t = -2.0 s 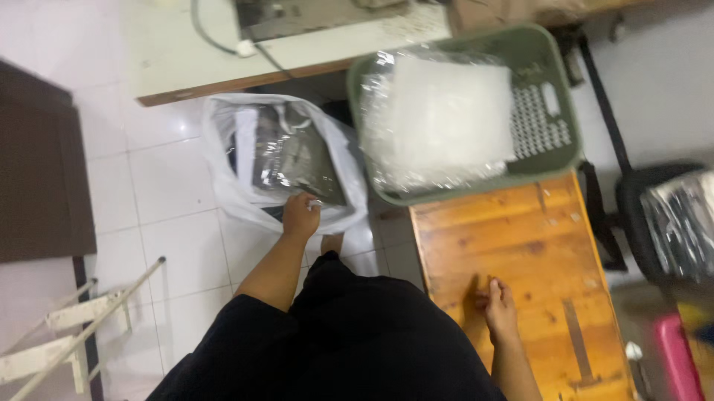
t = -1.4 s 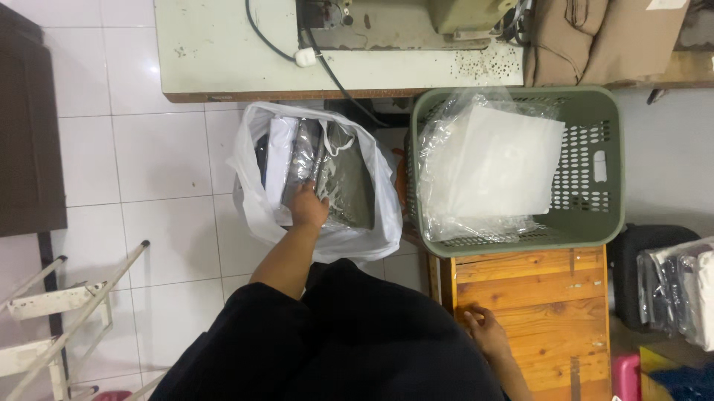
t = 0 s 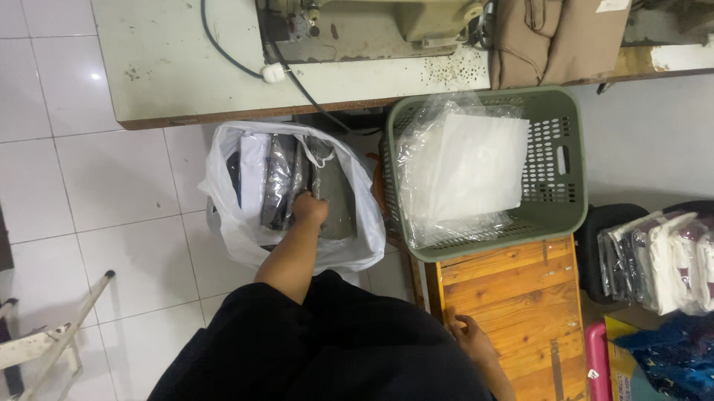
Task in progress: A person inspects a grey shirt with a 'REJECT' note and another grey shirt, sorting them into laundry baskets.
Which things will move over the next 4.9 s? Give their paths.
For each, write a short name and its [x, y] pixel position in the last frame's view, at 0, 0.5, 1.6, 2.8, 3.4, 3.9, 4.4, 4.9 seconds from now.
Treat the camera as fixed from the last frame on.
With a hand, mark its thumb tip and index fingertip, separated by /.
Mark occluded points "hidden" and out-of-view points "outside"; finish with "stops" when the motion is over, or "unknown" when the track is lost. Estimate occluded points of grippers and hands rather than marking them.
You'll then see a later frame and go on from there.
olive green trousers: [332, 195] [325, 203] [328, 261] [591, 375] [544, 380] [534, 375] stops
clear plastic garment bag: [332, 195] [325, 206] [326, 265] [589, 376] [542, 380] [534, 375] stops
left hand: [328, 200]/[318, 201] [322, 192]/[318, 182] [308, 239]/[303, 229] [593, 371]/[595, 345] [542, 347]/[539, 334] [491, 393]/[501, 381] [492, 379]/[492, 371] [509, 390]/[504, 384]
right hand: [451, 322]/[456, 319] [455, 330]/[459, 324] [475, 339]/[475, 332] outside outside outside outside/[518, 399] outside/[506, 392]

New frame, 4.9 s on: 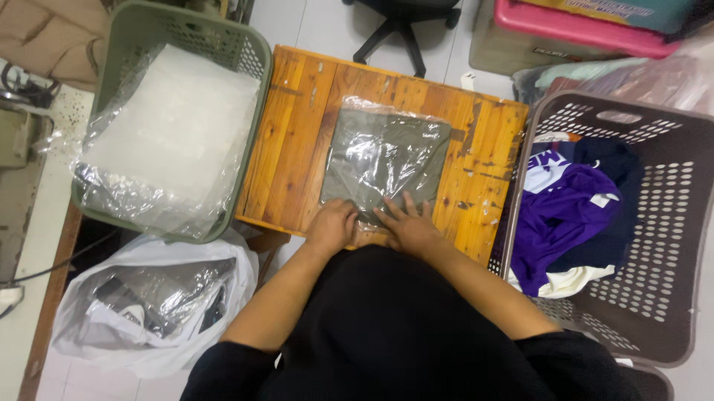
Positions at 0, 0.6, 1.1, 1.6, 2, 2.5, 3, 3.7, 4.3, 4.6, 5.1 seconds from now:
left hand: [358, 214]/[354, 215] [361, 208]/[357, 210] [366, 206]/[361, 206] [367, 220]/[370, 207] [371, 211]/[372, 210] [370, 207]/[370, 208] [365, 198]/[369, 191] [375, 187]/[366, 189] [345, 169]/[342, 170] [362, 191]/[366, 182] [369, 203]/[366, 178]
right hand: [389, 243]/[375, 211] [374, 236]/[363, 215] [384, 242]/[368, 214] [373, 240]/[377, 230] [380, 234]/[374, 221] [384, 230]/[380, 227] [382, 231]/[374, 212] [371, 243]/[371, 207] [376, 235]/[371, 209] [367, 210]/[367, 180] [369, 207]/[367, 181]

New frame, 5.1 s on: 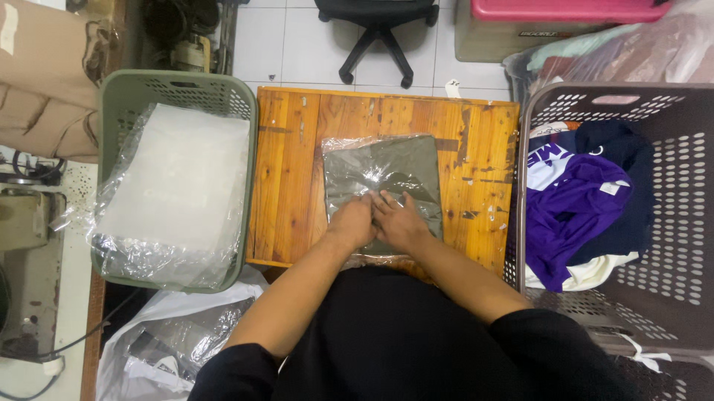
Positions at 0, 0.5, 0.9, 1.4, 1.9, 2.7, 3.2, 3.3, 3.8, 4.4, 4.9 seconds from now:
left hand: [375, 230]/[368, 205] [339, 190]/[339, 191] [296, 197]/[297, 198] [332, 214]/[354, 206] [358, 208]/[349, 198] [327, 180]/[331, 175] [355, 182]/[351, 172] [364, 158]/[349, 152] [361, 155]/[358, 157] [365, 154]/[368, 159] [323, 129]/[308, 137]
right hand: [376, 233]/[369, 206] [367, 225]/[367, 200] [367, 227]/[370, 200] [362, 204]/[363, 170] [367, 187]/[361, 161] [353, 186]/[359, 164] [356, 186]/[360, 166] [360, 190]/[361, 168] [368, 189]/[364, 168] [372, 197]/[366, 170] [372, 193]/[368, 163]

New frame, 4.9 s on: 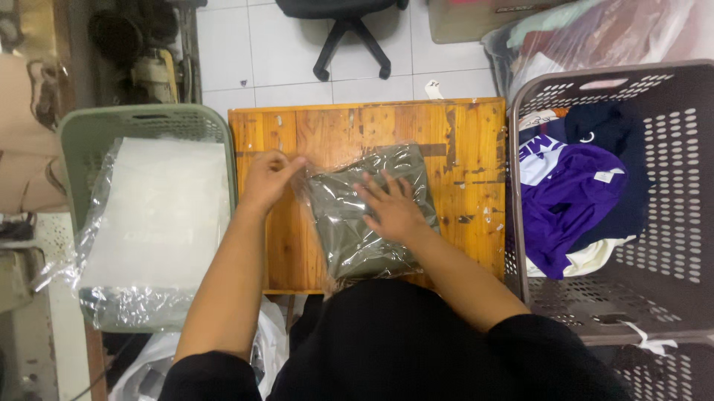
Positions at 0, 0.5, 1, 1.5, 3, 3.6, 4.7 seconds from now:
olive green trousers: [371, 211] [376, 210] [396, 178] [395, 185] [329, 201] [314, 206] [314, 200]
clear plastic garment bag: [365, 213] [370, 215] [367, 204] [374, 201] [410, 186] [361, 84] [287, 224]
left hand: [304, 160]/[290, 169] [350, 255]/[336, 238] [285, 252]/[272, 253] [324, 226]/[324, 222] [282, 231]/[278, 232] [257, 242]/[253, 240] [235, 247]/[240, 242]
right hand: [365, 218]/[356, 186] [414, 197]/[436, 191] [434, 167]/[443, 167] [444, 187]/[449, 185] [483, 127]/[486, 124] outside [272, 204]/[271, 186]

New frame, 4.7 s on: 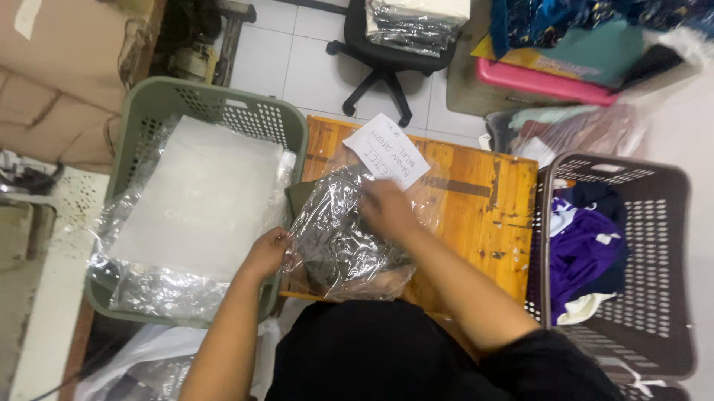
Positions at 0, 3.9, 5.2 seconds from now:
olive green trousers: [346, 228] [346, 228] [342, 182]
white paper REJECT note: [386, 151] outside hidden
right hand: [362, 205]/[361, 189] outside outside

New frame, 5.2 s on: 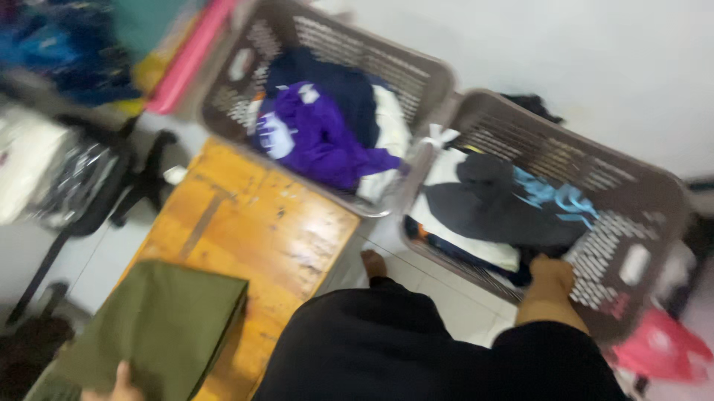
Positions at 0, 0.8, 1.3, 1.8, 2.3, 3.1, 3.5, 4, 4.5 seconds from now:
olive green trousers: [162, 331] [173, 327] [205, 315] [182, 301] [223, 288] [226, 287] [194, 282] [202, 286] [236, 243]
left hand: [124, 361]/[102, 368] [137, 353]/[123, 347] [157, 362]/[168, 348] outside [190, 394]/[179, 392] [212, 388]/[220, 385] outside outside outside
right hand: [543, 257]/[557, 270] [142, 386]/[143, 326] [182, 368]/[167, 341] [199, 235]/[180, 226] [229, 287]/[224, 272] [188, 306]/[197, 287] [151, 200]/[154, 189] [256, 121]/[261, 112] [285, 95]/[284, 83]

